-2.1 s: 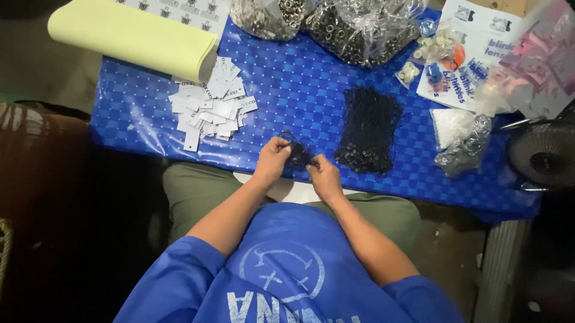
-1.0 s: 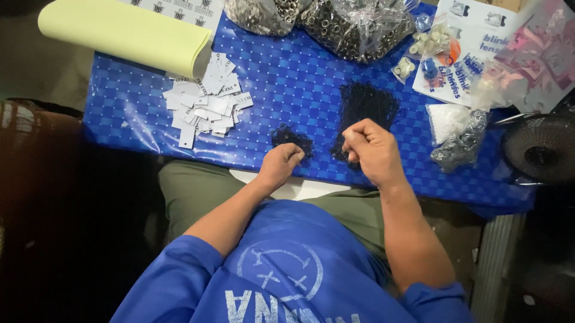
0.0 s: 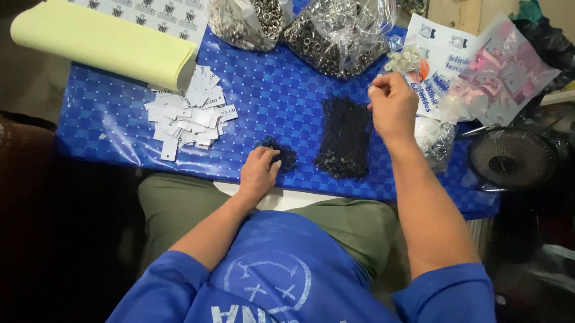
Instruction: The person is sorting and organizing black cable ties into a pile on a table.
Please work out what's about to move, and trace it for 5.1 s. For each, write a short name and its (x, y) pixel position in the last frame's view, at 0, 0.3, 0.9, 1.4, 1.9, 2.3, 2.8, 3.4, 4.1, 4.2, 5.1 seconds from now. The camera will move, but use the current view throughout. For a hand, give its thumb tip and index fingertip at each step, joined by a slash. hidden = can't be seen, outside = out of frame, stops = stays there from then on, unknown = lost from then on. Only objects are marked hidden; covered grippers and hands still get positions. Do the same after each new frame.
single black tie: (369, 108) (339, 137) hidden hidden hidden hidden hidden hidden hidden hidden hidden
left hand: (278, 162)/(277, 153) (274, 164)/(272, 154) (273, 173)/(274, 149) (267, 166)/(268, 155) (265, 170)/(267, 155) stops
right hand: (376, 91)/(374, 88) (337, 137)/(339, 134) (298, 169)/(298, 165) (296, 171)/(297, 167) (297, 164)/(298, 164) (298, 171)/(299, 168) (301, 167)/(302, 162) (304, 190)/(300, 186) (318, 151)/(314, 149) (314, 159)/(314, 155) (304, 168)/(305, 166)

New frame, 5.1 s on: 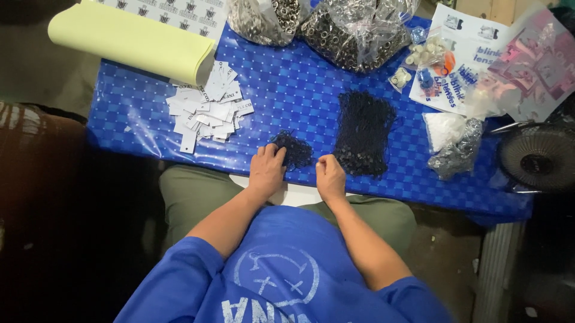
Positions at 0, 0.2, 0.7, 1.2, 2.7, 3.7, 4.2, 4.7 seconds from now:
single black tie: hidden (308, 163) (315, 160) (308, 164) (311, 162) (376, 147) (414, 117) (386, 151)
left hand: (283, 168)/(283, 150) (283, 169)/(283, 150) (283, 168)/(283, 150) (283, 168)/(282, 150) (299, 166)/(298, 166) (299, 166)/(298, 165) (293, 165)/(293, 159) (289, 165)/(288, 154)
right hand: (319, 164)/(321, 162) (309, 166)/(314, 163) (322, 161)/(324, 164) (308, 167)/(313, 162) (318, 164)/(315, 162) (381, 142)/(379, 137) (421, 106)/(422, 105) (390, 164)/(390, 160)

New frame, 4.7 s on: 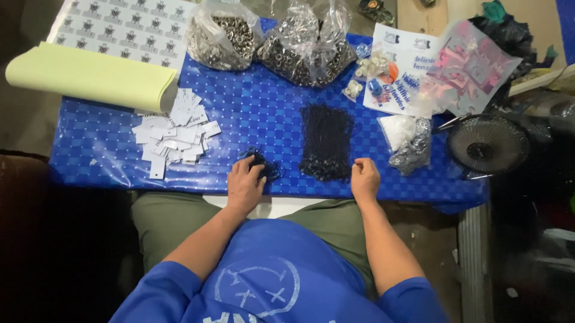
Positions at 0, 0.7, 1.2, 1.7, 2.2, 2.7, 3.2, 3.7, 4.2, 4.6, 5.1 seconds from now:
tangled clump of black ties: (261, 165) (260, 171) (264, 167) (264, 164) (266, 151) (256, 153) stops
single black tie: hidden hidden (282, 172) (283, 175) (281, 168) (292, 176) (286, 175) (279, 174) (318, 169) (330, 145) (356, 145)
left hand: (263, 178)/(261, 167) (253, 178)/(252, 174) (264, 168)/(260, 165) (254, 155)/(259, 150) (264, 141)/(269, 133) (250, 166)/(247, 156) (258, 176)/(256, 172) (259, 172)/(255, 172) (259, 181)/(258, 176) stops
right hand: (357, 166)/(357, 163) (278, 183)/(275, 174) (288, 178)/(291, 179) (291, 183)/(292, 181) (291, 181)/(288, 179) (294, 179)/(292, 171) (273, 180)/(273, 167) (282, 181)/(286, 183) (317, 166)/(319, 159) (334, 139)/(333, 132) (360, 147)/(361, 145)

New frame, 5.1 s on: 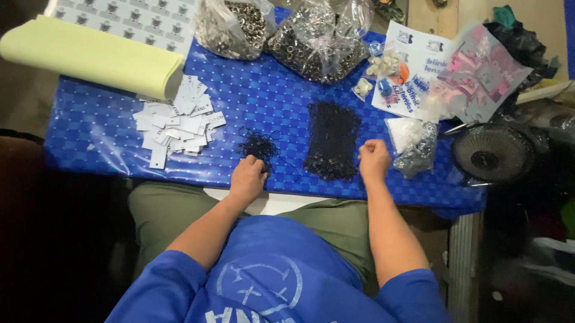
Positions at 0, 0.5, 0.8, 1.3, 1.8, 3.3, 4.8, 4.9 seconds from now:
tangled clump of black ties: (258, 148) (257, 147) (258, 148) (264, 154) (276, 161) (277, 157) (276, 162) (279, 162)
single black tie: (361, 146) (355, 157) hidden hidden hidden hidden hidden hidden
left hand: (263, 176)/(259, 172) (263, 177)/(259, 171) (260, 175)/(259, 171) (262, 162)/(263, 156) (277, 157)/(280, 150) (282, 141)/(283, 133) (280, 143)/(283, 139) (283, 140)/(287, 136)
right hand: (365, 149)/(367, 146) (357, 170)/(358, 167) (334, 169)/(334, 167) (269, 174)/(270, 162) (272, 170)/(277, 172) (284, 172)/(283, 158) (284, 174)/(287, 171) (283, 173)/(288, 171)

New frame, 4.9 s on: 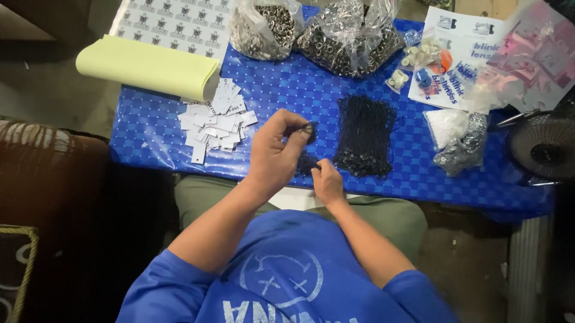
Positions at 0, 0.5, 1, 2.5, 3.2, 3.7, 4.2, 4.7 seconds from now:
tangled clump of black ties: (305, 156) (299, 158) (288, 149) stops
single black tie: hidden (313, 161) (324, 160) (316, 169) (310, 168) (369, 164) (373, 143) (396, 138)
left hand: (303, 131)/(307, 127) (297, 168)/(291, 146) (308, 164)/(311, 164) (290, 178)/(290, 176) (308, 179)/(307, 173) (297, 166)/(296, 167) (298, 175)/(298, 166) (294, 177)/(293, 165)
right hand: (313, 169)/(318, 167) (318, 165)/(318, 157) (341, 155)/(343, 148) (327, 168)/(325, 171) (317, 172)/(314, 168) (374, 161)/(374, 155) (375, 131)/(373, 129) (403, 138)/(404, 138)

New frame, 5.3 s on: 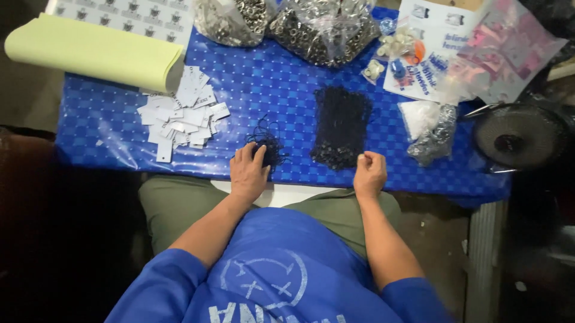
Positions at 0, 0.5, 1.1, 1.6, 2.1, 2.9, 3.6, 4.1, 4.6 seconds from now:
tangled clump of black ties: (266, 150) (264, 150) (260, 145) (263, 144) (264, 145) (261, 143) (262, 144) (259, 141) (258, 140)
single black tie: hidden (281, 159) (285, 159) (289, 157) (284, 161) (329, 155) (387, 110) (367, 140) (402, 93)
left hand: (267, 168)/(263, 148) (261, 169)/(261, 152) (282, 165)/(288, 148) (275, 162)/(277, 160) (267, 155)/(266, 156) (268, 160)/(268, 159) (266, 160)/(267, 159) (265, 164)/(265, 156) (263, 173)/(266, 159)
right hand: (364, 158)/(366, 156) (284, 161)/(286, 155) (282, 162)/(284, 161) (297, 154)/(296, 155) (292, 162)/(294, 164) (338, 153)/(336, 156) (400, 97)/(403, 98) (369, 142)/(367, 145) (410, 75)/(408, 82)

